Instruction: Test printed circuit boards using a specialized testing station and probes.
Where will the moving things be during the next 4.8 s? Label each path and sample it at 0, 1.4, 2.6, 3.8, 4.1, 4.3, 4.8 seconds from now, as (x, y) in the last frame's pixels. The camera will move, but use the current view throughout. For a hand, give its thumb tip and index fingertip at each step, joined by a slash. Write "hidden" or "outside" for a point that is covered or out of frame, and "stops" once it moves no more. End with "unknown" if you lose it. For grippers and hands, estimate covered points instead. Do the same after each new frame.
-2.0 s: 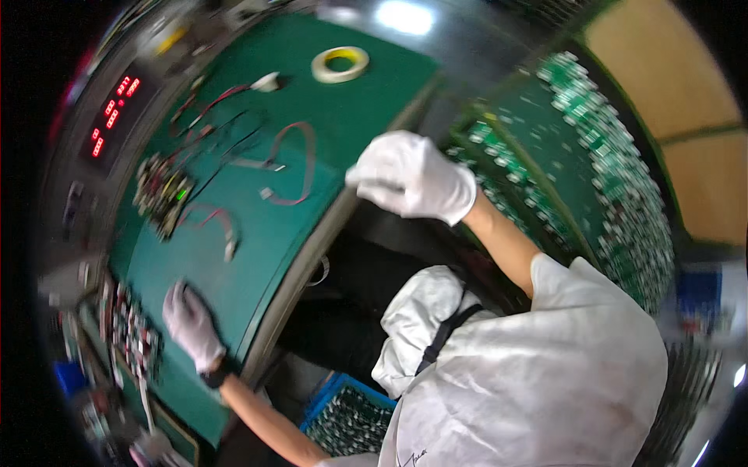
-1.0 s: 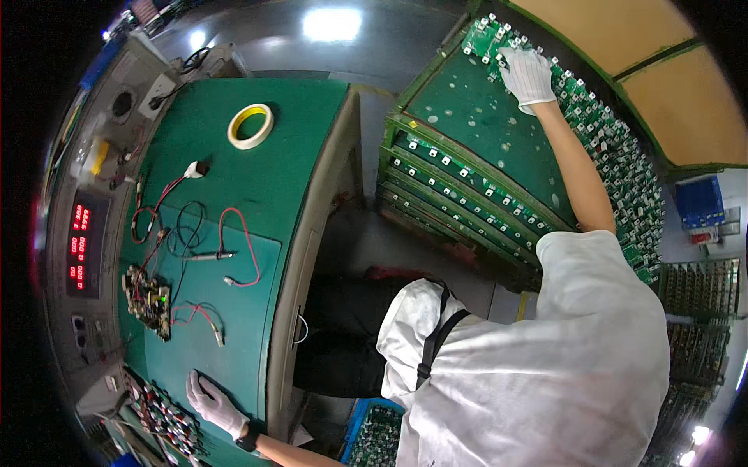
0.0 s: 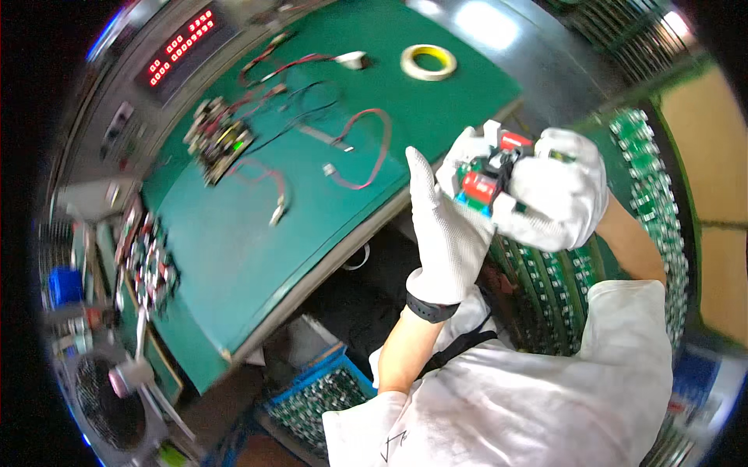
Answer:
green circuit board with red capacitors: (491, 173) (232, 237) (247, 210) stops
white connector with red wires: (277, 214) (277, 214) (237, 193) stops
left hand: (395, 149)/(475, 123) (180, 233)/(188, 240) (237, 213)/(227, 204) stops
right hand: (511, 207)/(495, 219) (326, 208)/(307, 203) (242, 183)/(234, 180) stops

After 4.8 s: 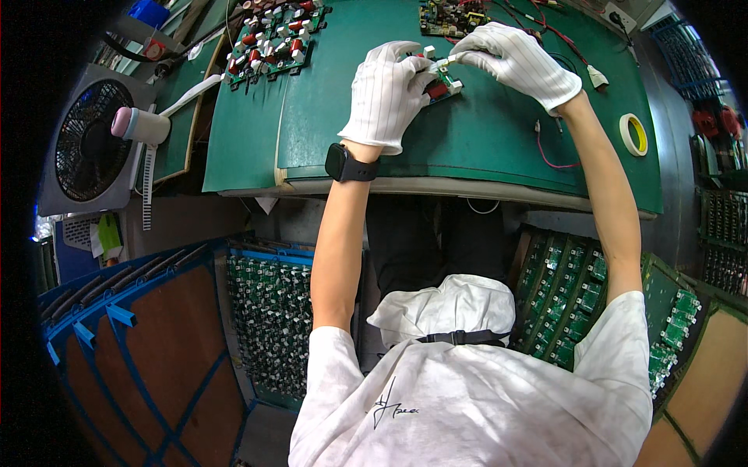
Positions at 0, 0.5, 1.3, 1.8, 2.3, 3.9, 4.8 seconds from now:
green circuit board with red capacitors: (436, 82) (437, 83) (425, 83) (422, 90) (438, 103) (430, 101) (430, 101)
gray test probe: (559, 123) (559, 123) (559, 123) (559, 123) (559, 123) (604, 118) (633, 99)
red test lead with clip: (561, 166) (561, 166) (561, 166) (561, 166) (561, 166) (573, 188) (515, 148)
left hand: (429, 75)/(426, 61) (431, 74)/(431, 62) (388, 69)/(416, 47) (392, 79)/(414, 64) (425, 103)/(426, 83) (518, 218)/(529, 202) (414, 162)/(421, 147)
right hand: (462, 62)/(458, 48) (455, 62)/(451, 47) (553, 82)/(546, 65) (584, 110)/(582, 96) (560, 100)/(562, 86) (633, 98)/(615, 83) (677, 101)/(659, 80)

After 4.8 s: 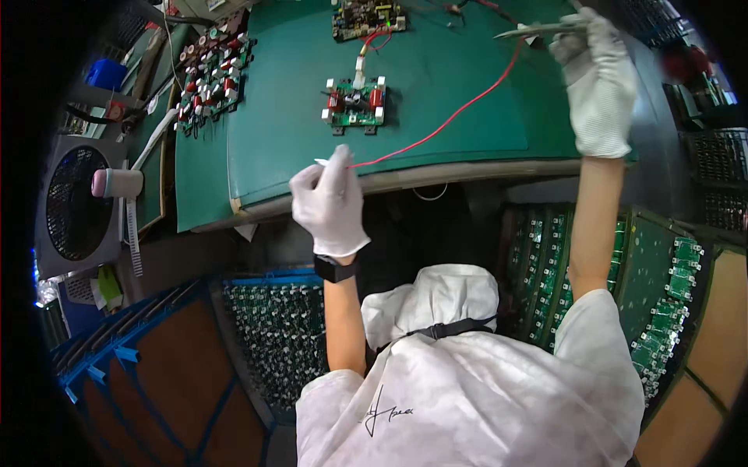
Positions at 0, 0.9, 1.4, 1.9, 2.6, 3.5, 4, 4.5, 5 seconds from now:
gray test probe: (538, 30) (410, 50) (381, 54) (376, 50) (366, 54) (385, 53) (384, 59) (392, 63) (397, 53)
red test lead with clip: (444, 125) (423, 118) (413, 112) (412, 111) (410, 112) (425, 111) (429, 113) (435, 116) (425, 118)
left hand: (349, 164)/(347, 148) (342, 120)/(341, 110) (341, 115)/(338, 107) (351, 121)/(348, 104) (352, 120)/(344, 110) (353, 120)/(347, 108) (353, 123)/(349, 108) (357, 126)/(352, 110) (349, 124)/(346, 111)
right hand: (608, 24)/(584, 9) (429, 35)/(422, 30) (402, 35)/(392, 31) (387, 33)/(383, 35) (371, 50)/(370, 46) (399, 29)/(390, 24) (394, 35)/(388, 31) (401, 42)/(395, 37) (402, 36)/(396, 31)

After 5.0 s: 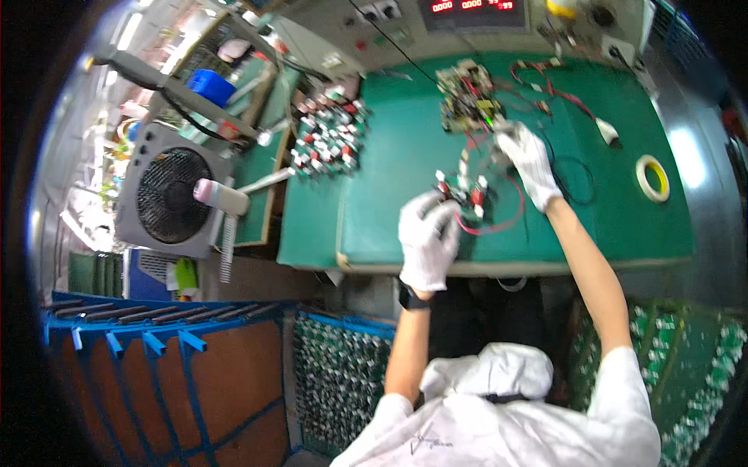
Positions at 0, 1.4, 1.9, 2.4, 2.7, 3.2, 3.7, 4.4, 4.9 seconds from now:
gray test probe: (496, 154) (495, 235) (486, 237) (468, 229) (465, 235) (465, 229) (464, 228) (480, 233) (485, 242)
red test lead with clip: (514, 219) (434, 228) (426, 228) (410, 219) (414, 235) (413, 227) (410, 223) (422, 222) (432, 238)
left hand: (451, 216)/(451, 206) (462, 173)/(462, 168) (462, 174)/(465, 169) (462, 169)/(464, 167) (463, 182)/(466, 181) (464, 176)/(466, 172) (455, 171)/(460, 168) (458, 173)/(461, 171) (467, 184)/(469, 181)
right hand: (500, 139)/(494, 132) (501, 245)/(514, 238) (485, 250)/(499, 245) (465, 239)/(477, 236) (467, 247)/(478, 245) (468, 240)/(479, 239) (471, 244)/(482, 238) (476, 249)/(478, 248) (480, 259)/(485, 260)

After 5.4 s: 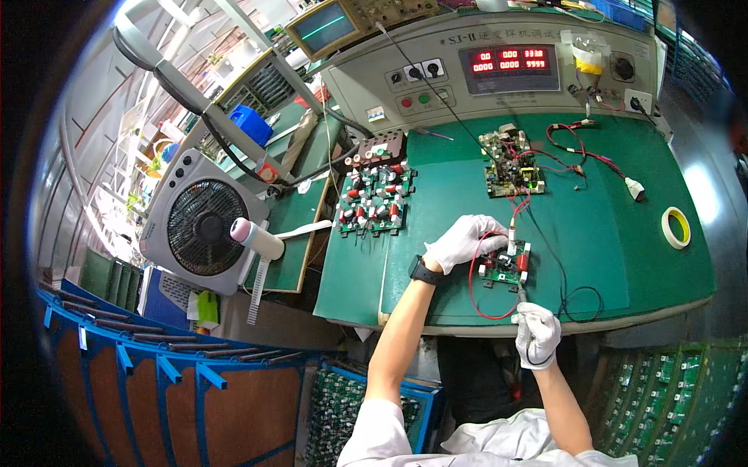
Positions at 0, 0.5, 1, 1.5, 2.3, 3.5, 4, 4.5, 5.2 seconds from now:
white connector with red wires: (512, 241) (512, 241) (512, 241) (512, 241) (512, 241) (512, 241) (512, 241) (509, 237) (535, 201)
gray test probe: (522, 298) (522, 302) (520, 295) (522, 302) (519, 301) (590, 224) stops
red test lead with clip: (471, 292) (471, 300) (469, 282) (473, 300) (468, 294) (610, 302) (628, 291) stops
left hand: (506, 244)/(505, 238) (506, 246)/(507, 242) (501, 239)/(503, 235) (506, 247)/(507, 243) (503, 242)/(502, 239) (568, 297)/(574, 291) (513, 254)/(501, 245) (514, 252)/(504, 244) (517, 255)/(508, 246)
right hand: (517, 316)/(523, 316) (515, 321)/(519, 320) (508, 317)/(515, 317) (513, 322)/(518, 324) (508, 316)/(515, 316) (584, 206)/(600, 206) (511, 247)/(537, 243) (503, 242)/(517, 238) (523, 212)/(535, 220)

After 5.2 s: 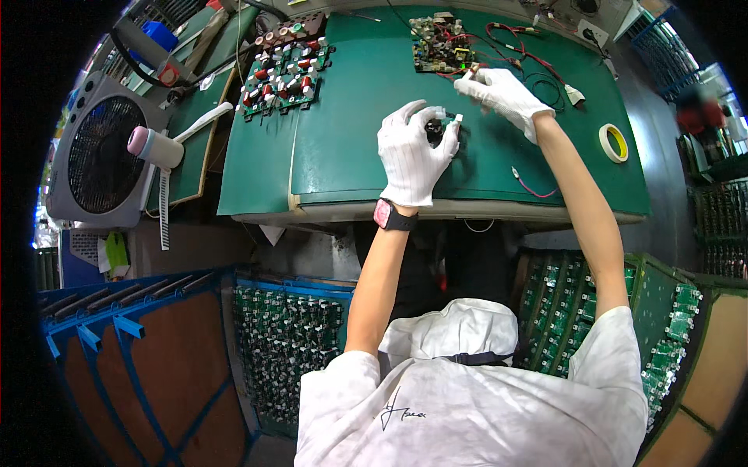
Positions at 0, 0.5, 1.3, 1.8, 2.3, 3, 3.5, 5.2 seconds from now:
green circuit board with red capacitors: (438, 130) (432, 133) (279, 149) (242, 147) (243, 144) (241, 137) (243, 130) hidden
white connector with red wires: (467, 77) (474, 133) stops
left hand: (445, 126)/(435, 116) (423, 135)/(422, 112) (270, 158)/(270, 140) (234, 154)/(233, 141) (235, 149)/(234, 135) (236, 144)/(233, 129) (309, 151)/(300, 155) (348, 115)/(326, 121)
right hand: (455, 84)/(466, 96) (551, 120)/(548, 134) (594, 133)/(583, 135) (591, 132)/(581, 135) (591, 133)/(581, 136) (592, 134)/(582, 137) (595, 137)/(588, 132) (671, 359)/(680, 354)

